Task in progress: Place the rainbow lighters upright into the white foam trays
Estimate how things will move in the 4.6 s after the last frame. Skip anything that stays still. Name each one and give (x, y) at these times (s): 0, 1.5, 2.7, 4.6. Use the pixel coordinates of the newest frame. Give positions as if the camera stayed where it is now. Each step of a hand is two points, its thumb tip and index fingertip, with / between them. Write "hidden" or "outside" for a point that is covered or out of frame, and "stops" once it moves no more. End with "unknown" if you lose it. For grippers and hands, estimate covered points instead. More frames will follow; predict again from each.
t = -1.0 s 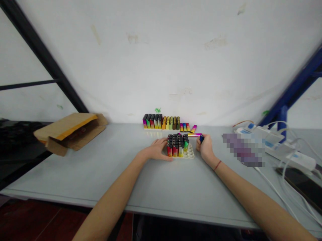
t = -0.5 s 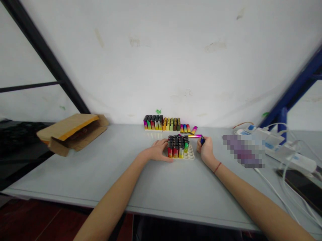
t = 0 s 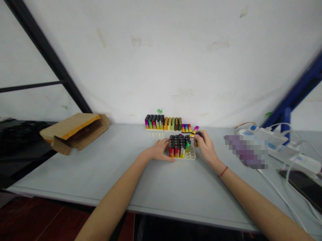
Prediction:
blue rainbow lighter: (198, 137) (188, 148) stops
purple rainbow lighter: (193, 135) (194, 136) (207, 138) (206, 140)
right hand: (196, 136)/(194, 137) (198, 139)/(195, 137) (206, 128)/(201, 136) (206, 134)/(205, 143)

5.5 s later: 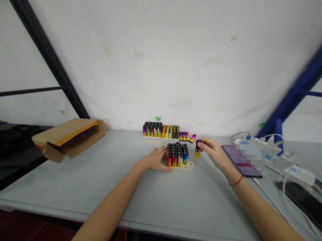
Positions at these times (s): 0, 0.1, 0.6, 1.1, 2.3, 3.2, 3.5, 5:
purple rainbow lighter: (198, 149) (197, 153) (187, 160) stops
purple rainbow lighter: (193, 138) (193, 138) (193, 138) (193, 138) (196, 146) (200, 145) (202, 146) (210, 147)
right hand: (197, 143)/(197, 146) (196, 148)/(196, 150) (188, 159)/(185, 156) (188, 160)/(186, 156) (196, 147)/(196, 147) (196, 144)/(196, 149) (198, 143)/(201, 153) (212, 141)/(210, 148)

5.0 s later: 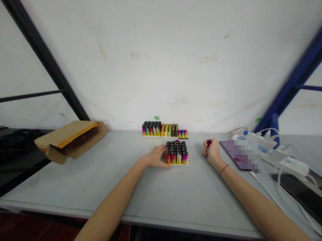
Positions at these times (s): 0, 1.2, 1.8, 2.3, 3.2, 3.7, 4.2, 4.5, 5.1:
white foam tray of lighters: (179, 158) (179, 158) (171, 158) stops
purple rainbow lighter: (208, 144) (188, 147) (181, 148) stops
purple rainbow lighter: (178, 141) (178, 141) (181, 143) (195, 143) (193, 145) (198, 145) (206, 145) (209, 144) (206, 145)
left hand: (171, 169)/(169, 148) (170, 168)/(169, 148) (161, 168)/(162, 150) stops
right hand: (210, 138)/(208, 145) (189, 147)/(184, 142) (185, 150)/(183, 149) (196, 146)/(193, 144) (191, 146)/(189, 144) (197, 140)/(200, 152) (208, 137)/(205, 147) (210, 137)/(209, 146) (205, 138)/(205, 147)

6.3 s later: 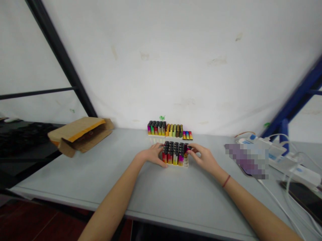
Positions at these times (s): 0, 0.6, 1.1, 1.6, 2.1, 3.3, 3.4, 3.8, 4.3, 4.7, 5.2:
white foam tray of lighters: (176, 158) (176, 158) (175, 158) (184, 160) (187, 161) stops
purple rainbow lighter: (187, 152) (200, 154) (200, 154) (200, 154) (200, 154) (200, 154) (200, 154) (200, 154) (200, 154) hidden hidden
red rainbow lighter: (191, 135) (191, 135) (191, 134) (202, 145) (206, 146) (211, 148) (211, 148) (209, 149) (207, 153) (202, 157) (200, 158)
left hand: (166, 168)/(166, 148) (166, 168)/(166, 149) (166, 167)/(167, 149) (175, 169)/(175, 150) (178, 171)/(179, 150) stops
right hand: (189, 151)/(187, 147) (196, 148)/(189, 144) (189, 140)/(188, 136) (205, 147)/(203, 146) (202, 144)/(202, 149) (212, 141)/(209, 151) (212, 142)/(209, 151) (210, 142)/(206, 151) (204, 146)/(205, 151) (202, 153)/(201, 152) (204, 139)/(200, 140)

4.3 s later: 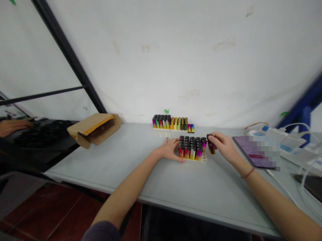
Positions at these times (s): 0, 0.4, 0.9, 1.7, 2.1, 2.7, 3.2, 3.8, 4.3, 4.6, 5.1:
white foam tray of lighters: (193, 153) (193, 153) (193, 153) (193, 153) (193, 152) (191, 152) (191, 152) (191, 152) (191, 152) (185, 149) (180, 145)
red rainbow lighter: (211, 144) (205, 148) stops
blue rainbow lighter: (193, 128) (193, 128) (193, 128) (206, 136) (215, 131) (214, 140) (215, 139) (214, 139) (214, 139) (208, 140) (192, 144)
right hand: (208, 137)/(209, 142) (207, 144)/(205, 143) (209, 131)/(205, 132) (207, 140)/(206, 138) (212, 132)/(210, 135) (216, 128)/(213, 139) (215, 133)/(214, 140) (215, 133)/(213, 140) (215, 133)/(212, 139) (208, 132)/(205, 136) (195, 141)/(191, 139)

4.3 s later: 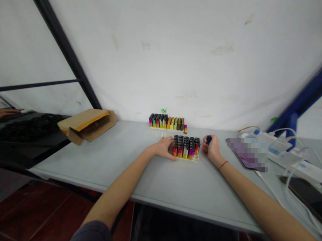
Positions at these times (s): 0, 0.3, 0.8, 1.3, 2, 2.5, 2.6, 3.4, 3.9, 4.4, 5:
white foam tray of lighters: (186, 152) (181, 149) (175, 145) stops
blue rainbow lighter: (208, 140) (203, 141) (187, 144) stops
purple rainbow lighter: (186, 129) (186, 129) (186, 129) (186, 129) (186, 129) (189, 133) (191, 136) (196, 139) (199, 139) stops
left hand: (176, 162)/(177, 142) (171, 158)/(171, 141) (167, 154)/(167, 137) unknown
right hand: (210, 134)/(206, 140) (203, 133)/(201, 137) (190, 141)/(186, 139) (191, 142)/(186, 138) (197, 133)/(195, 126) (190, 136)/(190, 137) (194, 138)/(193, 138) (196, 129)/(194, 135) (200, 134)/(198, 138) (201, 134)/(199, 138) (202, 135)/(200, 139)

